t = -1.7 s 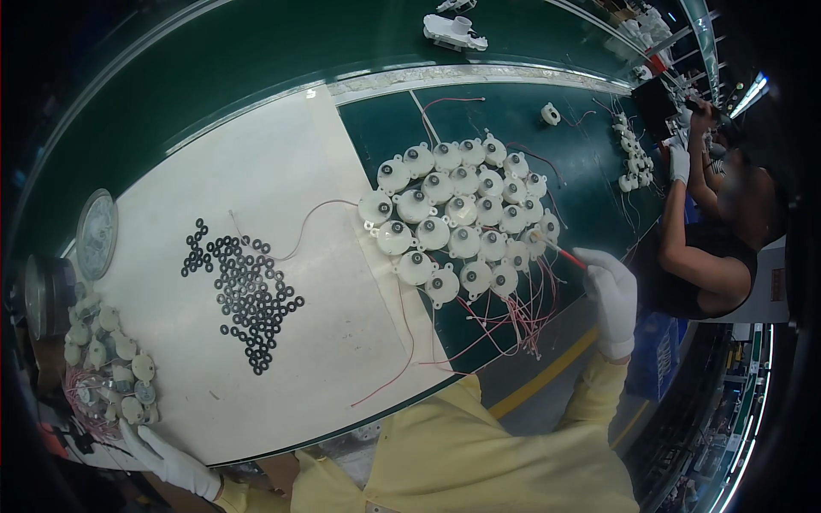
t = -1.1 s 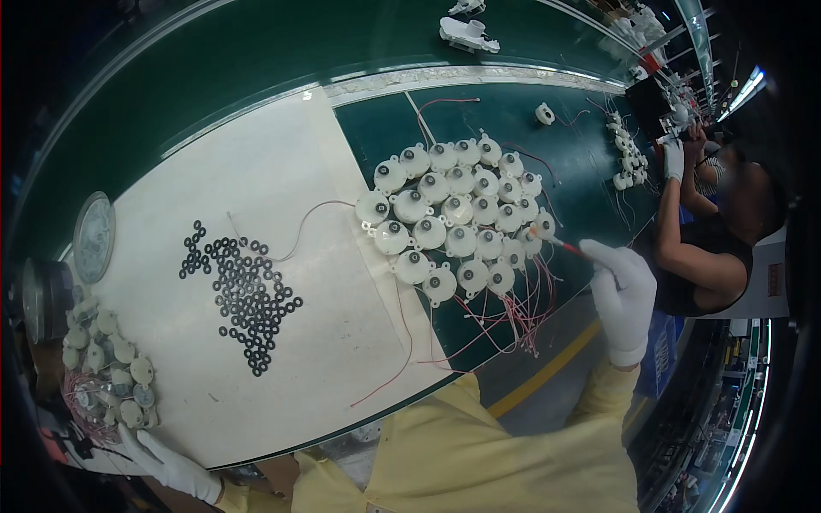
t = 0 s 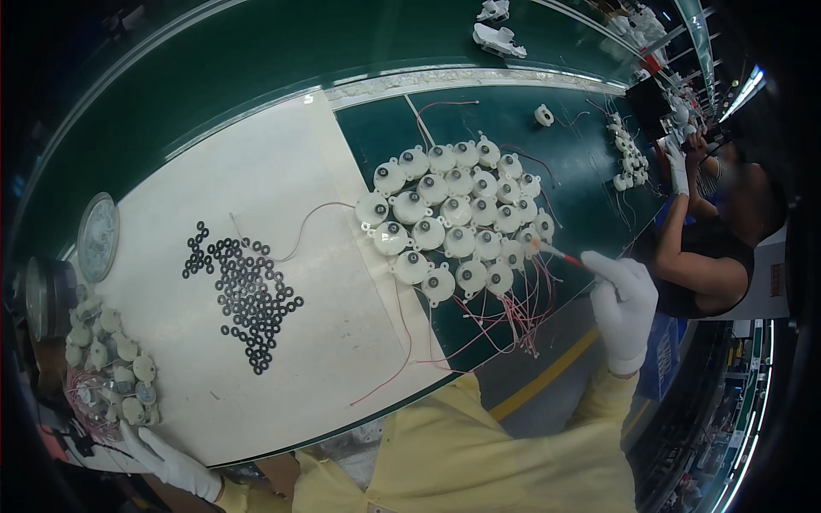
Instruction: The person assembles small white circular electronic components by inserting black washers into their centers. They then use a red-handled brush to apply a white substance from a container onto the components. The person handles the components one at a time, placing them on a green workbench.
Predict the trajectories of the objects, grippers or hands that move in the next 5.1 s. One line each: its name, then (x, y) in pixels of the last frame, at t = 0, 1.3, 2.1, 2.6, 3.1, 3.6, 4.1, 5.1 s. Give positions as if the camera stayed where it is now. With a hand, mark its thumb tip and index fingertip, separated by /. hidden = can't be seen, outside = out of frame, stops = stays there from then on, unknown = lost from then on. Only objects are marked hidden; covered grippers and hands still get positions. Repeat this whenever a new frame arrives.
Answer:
red-handled brush: (566, 258) (547, 274) (552, 271) (530, 288) (543, 285) (544, 285) (505, 283) (482, 290)
right hand: (602, 283)/(590, 259) (576, 298)/(565, 273) (585, 298)/(576, 276) (568, 305)/(554, 283) (579, 308)/(566, 284) (581, 310)/(567, 285) (549, 302)/(530, 280) (535, 306)/(511, 286)

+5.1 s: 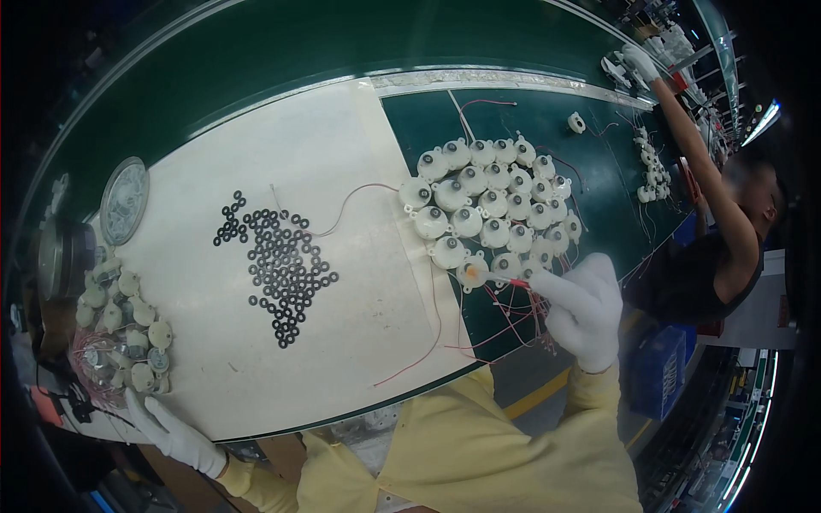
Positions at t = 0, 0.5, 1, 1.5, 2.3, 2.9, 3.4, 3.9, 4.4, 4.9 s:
red-handled brush: (512, 282) (510, 278) (510, 276) (515, 249) (493, 253) (507, 258) (522, 254) (126, 231) stops
right hand: (559, 302)/(540, 279) (555, 298)/(534, 274) (555, 297)/(534, 274) (558, 281)/(539, 255) (541, 276)/(515, 257) (557, 279)/(531, 262) (566, 281)/(547, 258) (188, 199)/(145, 214) (191, 310)/(136, 254) (610, 187)/(622, 158)

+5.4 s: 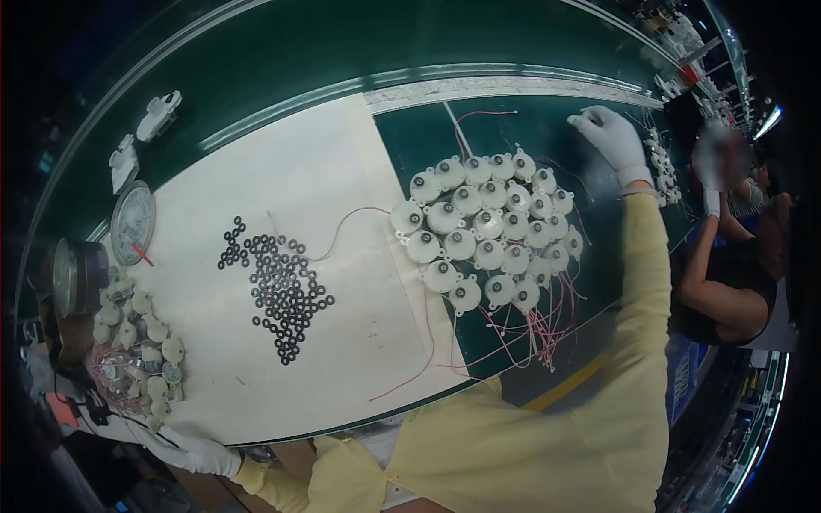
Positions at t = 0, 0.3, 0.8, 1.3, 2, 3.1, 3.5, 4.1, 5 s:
white round component with wire: (589, 121) (519, 33) (191, 229) (185, 261) (185, 261) (185, 261) (185, 261) (185, 261) hidden
batch of white round components: (489, 227) (489, 227) (489, 227) (489, 227) (489, 227) (513, 221) (520, 220) (623, 181) (645, 173)
left hand: (158, 428)/(133, 424) (162, 427)/(138, 423) (178, 427)/(154, 421) (176, 445)/(149, 446) (359, 327)/(344, 230) (405, 263)/(417, 156) (404, 261)/(416, 154) (558, 196)/(561, 131) (198, 304)/(172, 277)
right hand: (571, 118)/(586, 122) (503, 57)/(500, 27) (221, 220)/(200, 219) (322, 230)/(284, 195) (384, 415)/(362, 357) (415, 376)/(404, 330) (427, 374)/(414, 332) (590, 258)/(587, 241) (547, 237)/(522, 189)

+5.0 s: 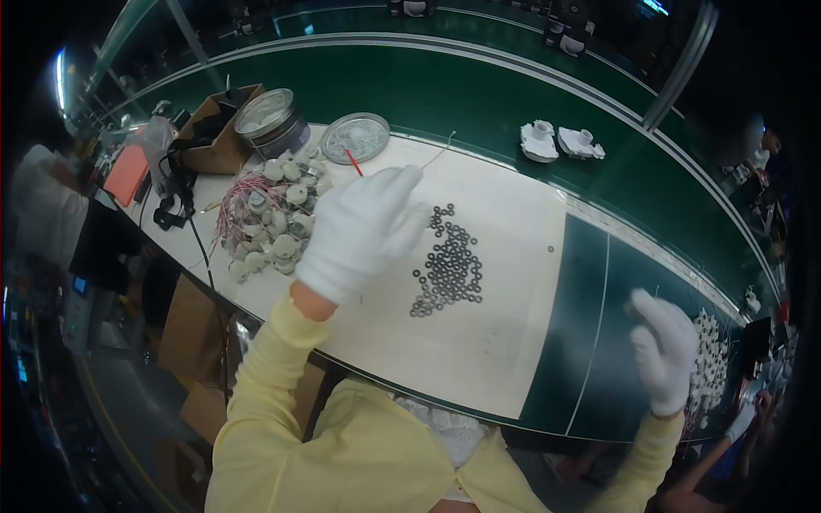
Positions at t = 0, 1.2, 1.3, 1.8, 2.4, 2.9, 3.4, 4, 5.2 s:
white round component with wire: hidden hidden hidden (484, 369) (652, 293) (567, 268) (511, 285) (522, 313) (499, 306)
small black washer: (550, 249) (550, 249) (550, 249) (550, 249) (550, 249) (550, 249) (463, 269) hidden hidden
left hand: (425, 219)/(423, 190) (385, 381)/(394, 344) (396, 384)/(398, 350) (404, 336)/(390, 324) (390, 285)/(383, 280) (409, 313)/(420, 281) (410, 344)/(420, 301) stops
right hand: (635, 333)/(638, 296) (392, 351)/(371, 319) (392, 365)/(376, 333) (469, 416)/(483, 336) (678, 284)/(647, 272) (582, 253)/(553, 246) (542, 265)/(500, 256) (522, 325)/(525, 294) (513, 310)/(502, 293)

